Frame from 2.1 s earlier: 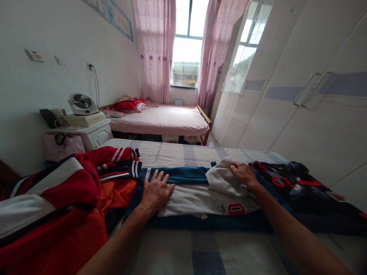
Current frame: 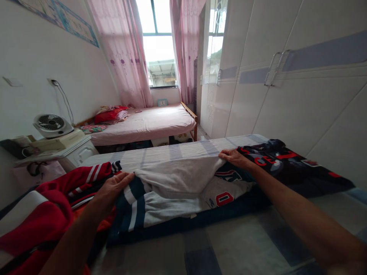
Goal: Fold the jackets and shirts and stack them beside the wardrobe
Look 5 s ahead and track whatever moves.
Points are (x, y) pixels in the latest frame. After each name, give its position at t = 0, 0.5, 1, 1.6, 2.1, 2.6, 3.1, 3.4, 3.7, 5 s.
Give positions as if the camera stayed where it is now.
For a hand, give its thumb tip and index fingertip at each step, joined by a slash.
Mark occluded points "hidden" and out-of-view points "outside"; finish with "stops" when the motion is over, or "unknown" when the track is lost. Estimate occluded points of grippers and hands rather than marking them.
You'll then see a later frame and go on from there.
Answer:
teal varsity jacket with grey sleeves: (186, 195) (189, 193) (189, 195) (191, 194) (191, 193) (188, 195) (212, 191) (232, 187) (229, 186) (204, 189)
left hand: (136, 179)/(137, 180) (141, 186)/(144, 176) (141, 199)/(138, 187) (125, 194)/(118, 211) (133, 185)/(134, 196) (132, 193)/(134, 197) (176, 150)/(176, 153) (216, 152)/(204, 146) (193, 175)/(190, 175) (222, 249)/(227, 222)
right hand: (219, 155)/(220, 160) (214, 157)/(213, 156) (211, 171)/(210, 162) (196, 194)/(192, 181) (196, 194)/(192, 182) (187, 181)/(186, 167) (230, 159)/(218, 155) (280, 163)/(269, 158) (267, 170)/(262, 162) (236, 177)/(231, 175)

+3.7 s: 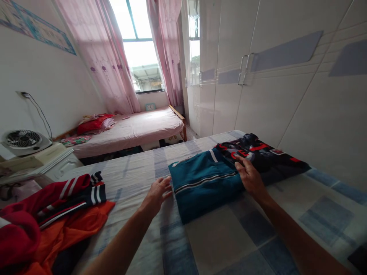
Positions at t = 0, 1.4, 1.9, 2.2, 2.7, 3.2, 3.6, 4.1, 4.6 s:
teal varsity jacket with grey sleeves: (205, 182) (183, 188) (184, 196) (190, 195) (187, 193) (188, 196) (184, 192) stops
left hand: (171, 176)/(170, 176) (196, 241)/(201, 216) (182, 202)/(182, 185) (194, 206)/(196, 186) (196, 206)/(203, 191) (152, 166)/(149, 159) (151, 163)/(153, 171) (155, 173)/(155, 165) (155, 174)/(156, 165)
right hand: (236, 162)/(234, 156) (212, 172)/(210, 171) (193, 165)/(194, 169) (202, 164)/(202, 168) (190, 157)/(192, 160) (180, 155)/(183, 157) (186, 154)/(181, 151) (185, 162)/(181, 162) (187, 161)/(182, 161)

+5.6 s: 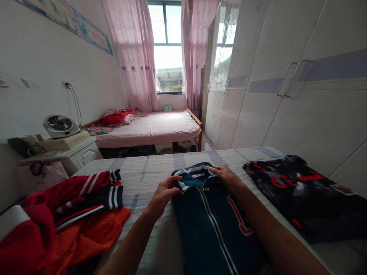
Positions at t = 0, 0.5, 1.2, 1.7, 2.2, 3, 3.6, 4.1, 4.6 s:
teal varsity jacket with grey sleeves: (213, 218) (214, 219) (215, 220) (212, 219) (214, 218) (214, 221) (215, 222) (217, 229) (217, 229)
left hand: (182, 190)/(183, 179) (180, 189)/(182, 179) (197, 203)/(212, 191) (176, 171)/(173, 176) (173, 174)/(171, 171) (182, 185)/(185, 185) (184, 198)/(191, 194) (171, 202)/(175, 193) (187, 252)/(183, 226)
right hand: (208, 169)/(209, 172) (215, 169)/(215, 167) (211, 170)/(209, 167) (211, 172)/(207, 166) (211, 172)/(207, 169) (211, 173)/(206, 169) (212, 171)/(208, 166) (215, 166)/(211, 161) outside

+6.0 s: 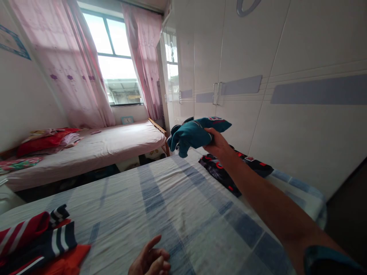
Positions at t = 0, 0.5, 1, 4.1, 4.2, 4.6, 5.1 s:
teal varsity jacket with grey sleeves: (198, 134) (238, 164) (245, 175) stops
red, white and navy zip jacket: (23, 241) (23, 241) (23, 241) outside outside outside (139, 274)
right hand: (204, 131)/(205, 129) (246, 170)/(246, 169) (239, 179)/(241, 170) (172, 215)/(172, 203) (176, 213)/(177, 200) (183, 189)/(178, 195) (217, 204)/(217, 190)

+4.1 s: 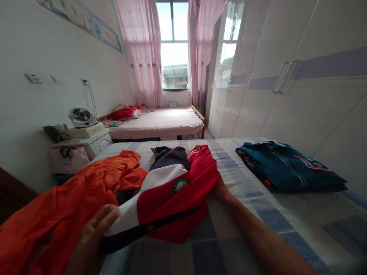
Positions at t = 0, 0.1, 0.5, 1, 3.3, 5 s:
red, white and navy zip jacket: (172, 195) (174, 196) (178, 199) (178, 185) hidden (178, 197)
left hand: (122, 209)/(117, 216) (127, 215)/(124, 210) (149, 227)/(141, 198) unknown
right hand: (202, 176)/(203, 169) (204, 176)/(207, 169) (214, 162)/(209, 165) (247, 164)/(250, 158) unknown

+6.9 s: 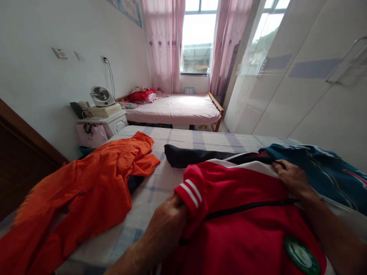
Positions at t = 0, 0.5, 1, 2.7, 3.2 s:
red, white and navy zip jacket: (241, 214) (235, 217) (202, 187) (198, 168) (201, 175)
left hand: (186, 210)/(199, 201) (188, 191)/(190, 185) (125, 150)/(136, 156) (155, 168)/(153, 168) (149, 170)/(149, 172)

